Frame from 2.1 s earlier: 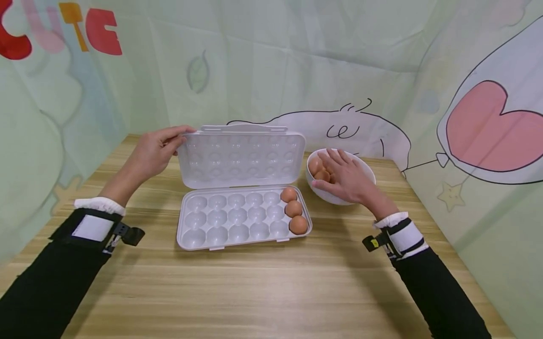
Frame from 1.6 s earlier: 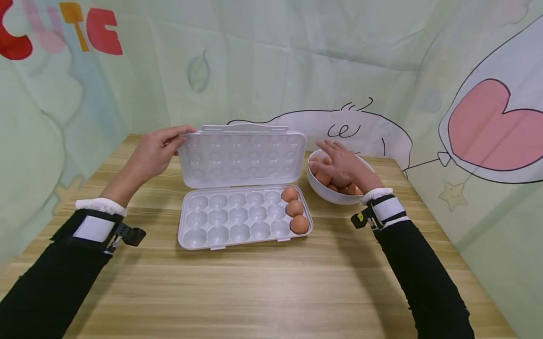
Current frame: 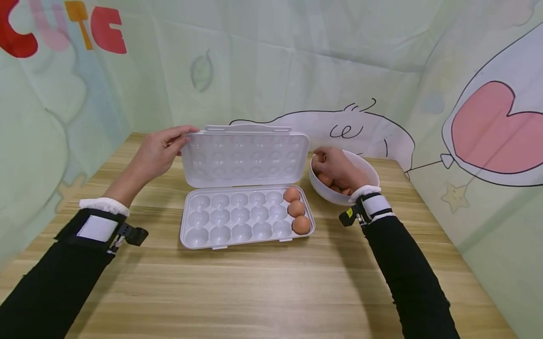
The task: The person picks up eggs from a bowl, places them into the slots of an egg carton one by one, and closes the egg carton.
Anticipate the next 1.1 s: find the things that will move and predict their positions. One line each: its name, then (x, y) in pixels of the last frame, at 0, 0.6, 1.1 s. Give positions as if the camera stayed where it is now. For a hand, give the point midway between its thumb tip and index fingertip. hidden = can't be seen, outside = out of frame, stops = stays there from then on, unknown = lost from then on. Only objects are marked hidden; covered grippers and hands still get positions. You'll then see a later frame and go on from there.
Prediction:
brown egg: (318, 160) (325, 150) (310, 158)
right hand: (302, 162) (310, 149) (300, 157)

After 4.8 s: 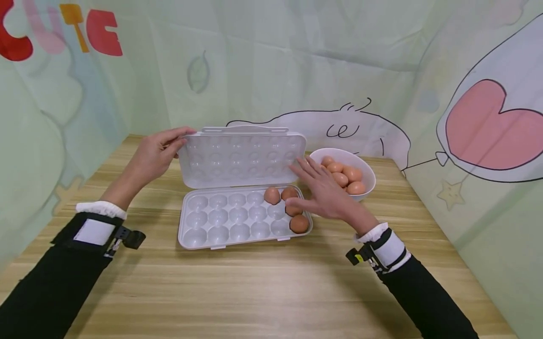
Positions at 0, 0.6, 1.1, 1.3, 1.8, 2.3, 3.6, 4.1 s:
brown egg: (352, 174) (352, 174) (352, 174) (352, 174) (352, 174) (349, 172) (351, 155) (328, 156)
right hand: (279, 182) (305, 176) (333, 173) (335, 168) (330, 163) (330, 166) (336, 153) (316, 154)

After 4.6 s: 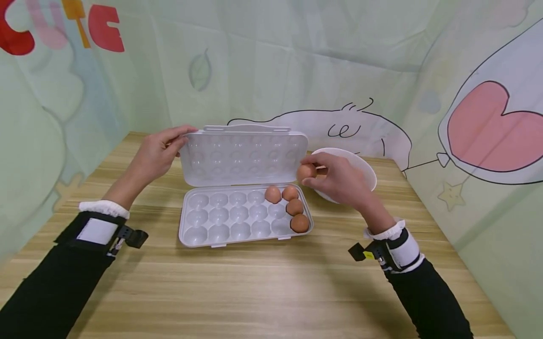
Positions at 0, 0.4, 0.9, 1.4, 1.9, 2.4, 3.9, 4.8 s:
brown egg: hidden (293, 183) (284, 196) (279, 203) (277, 208) stops

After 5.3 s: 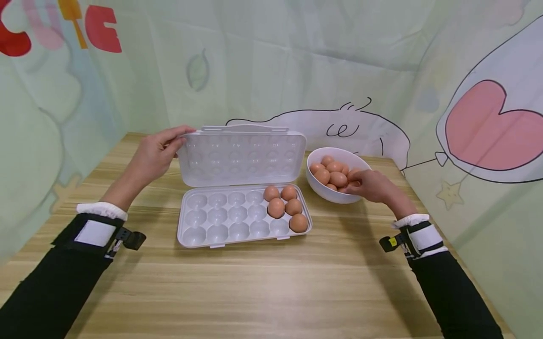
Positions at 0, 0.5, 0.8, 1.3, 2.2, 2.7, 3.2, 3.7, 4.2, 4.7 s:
brown egg: (355, 186) (355, 184) (358, 177) (362, 161) (308, 178) (291, 200) (283, 218) (280, 222) stops
right hand: (336, 190) (336, 187) (342, 172) (349, 150) (293, 179) (276, 201) (268, 218) (266, 221) stops

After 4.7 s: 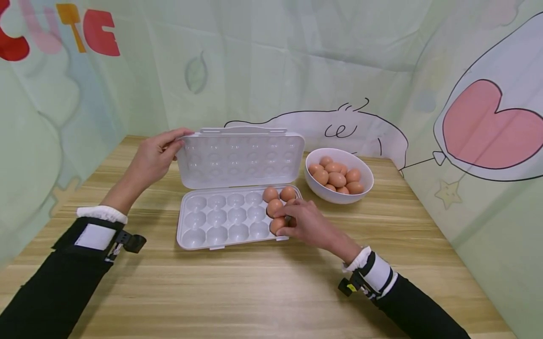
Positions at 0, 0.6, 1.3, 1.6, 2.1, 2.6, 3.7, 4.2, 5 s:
brown egg: (320, 177) (320, 177) (320, 177) (320, 177) (320, 177) (320, 176) (319, 172) (307, 167) (278, 169)
right hand: (265, 226) (268, 214) (290, 188) (303, 176) (308, 170) (303, 177) (304, 176) (293, 174) (265, 173)

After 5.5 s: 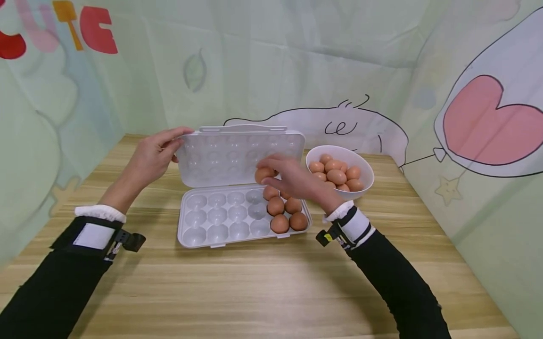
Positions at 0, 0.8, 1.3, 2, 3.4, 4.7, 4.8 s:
brown egg: (265, 175) (255, 191) stops
right hand: (250, 175) (241, 193) (239, 196) (239, 192) (292, 177) (319, 178) (319, 178)

